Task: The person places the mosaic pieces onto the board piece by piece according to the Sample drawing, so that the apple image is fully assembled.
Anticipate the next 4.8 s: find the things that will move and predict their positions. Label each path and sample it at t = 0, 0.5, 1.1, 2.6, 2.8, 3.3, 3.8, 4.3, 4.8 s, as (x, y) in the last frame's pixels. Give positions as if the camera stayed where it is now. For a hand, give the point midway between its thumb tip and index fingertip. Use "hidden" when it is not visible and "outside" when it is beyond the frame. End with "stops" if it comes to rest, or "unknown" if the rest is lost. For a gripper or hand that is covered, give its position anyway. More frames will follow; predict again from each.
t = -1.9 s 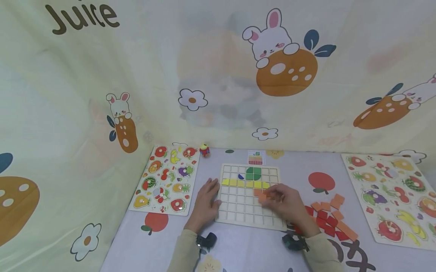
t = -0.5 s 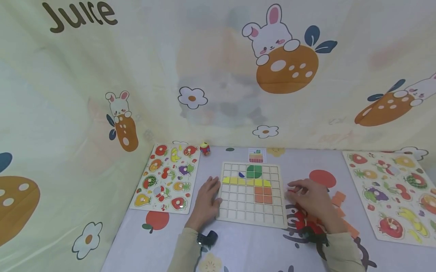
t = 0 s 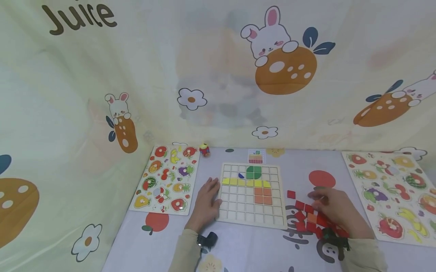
orange square mosaic tile: (317, 204) (317, 204) (320, 183) (267, 179) (257, 183) (252, 190) stops
right hand: (313, 198) (314, 200) (315, 179) (271, 176) (264, 181) (256, 189) stops

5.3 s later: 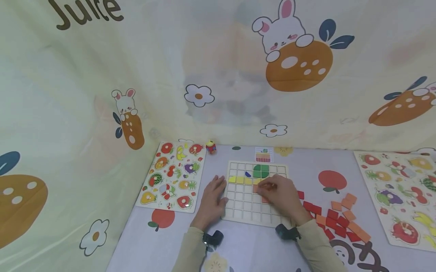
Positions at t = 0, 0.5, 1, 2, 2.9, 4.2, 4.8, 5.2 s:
orange square mosaic tile: (321, 220) (321, 220) (320, 219) (315, 202) (266, 191) (257, 197) stops
right hand: (264, 187) (304, 205) (320, 215) (314, 196) (271, 189) (263, 195) (326, 196) (335, 204)

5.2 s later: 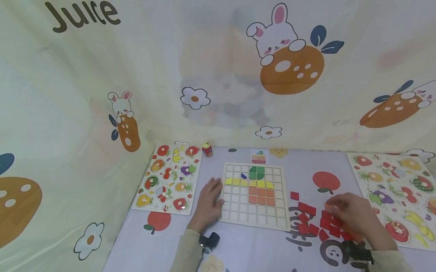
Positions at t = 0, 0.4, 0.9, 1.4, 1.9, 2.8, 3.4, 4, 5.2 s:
orange square mosaic tile: (330, 208) (328, 199) (301, 186) (274, 181) (254, 185) (244, 190) stops
right hand: (329, 205) (325, 200) (305, 181) (279, 179) (260, 184) (250, 187) (250, 188) (301, 181) (348, 198)

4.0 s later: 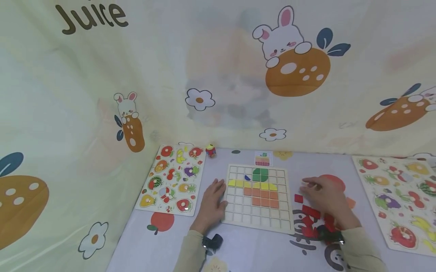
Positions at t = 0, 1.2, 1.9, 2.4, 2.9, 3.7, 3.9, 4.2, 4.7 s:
orange square mosaic tile: (351, 202) (354, 204) (331, 187) (295, 185) (256, 192) (248, 201) stops
right hand: (306, 184) (354, 201) (334, 183) (300, 182) (261, 192) (252, 199) (252, 198) (252, 194) (252, 193)

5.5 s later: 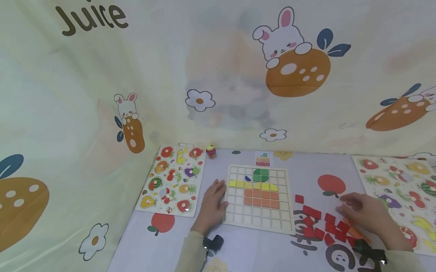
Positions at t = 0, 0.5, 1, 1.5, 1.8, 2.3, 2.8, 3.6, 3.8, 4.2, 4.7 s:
orange square mosaic tile: (343, 208) (344, 207) (330, 191) (292, 182) (271, 183) (247, 191) (240, 193) stops
right hand: (341, 202) (343, 201) (331, 187) (297, 179) (276, 182) (252, 190) (246, 191) (253, 188) (286, 189) (339, 207) (350, 217)

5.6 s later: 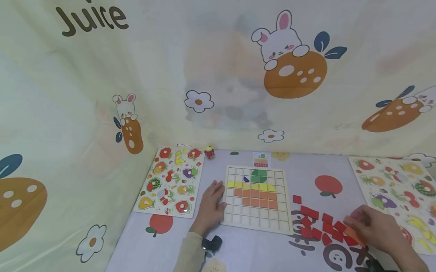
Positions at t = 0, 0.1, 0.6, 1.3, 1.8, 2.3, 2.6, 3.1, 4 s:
orange square mosaic tile: (349, 221) (348, 218) (320, 200) (270, 191) (244, 194) (238, 200) stops
right hand: (348, 217) (347, 212) (322, 196) (276, 189) (250, 193) (243, 198) (243, 197) (243, 198) (344, 218)

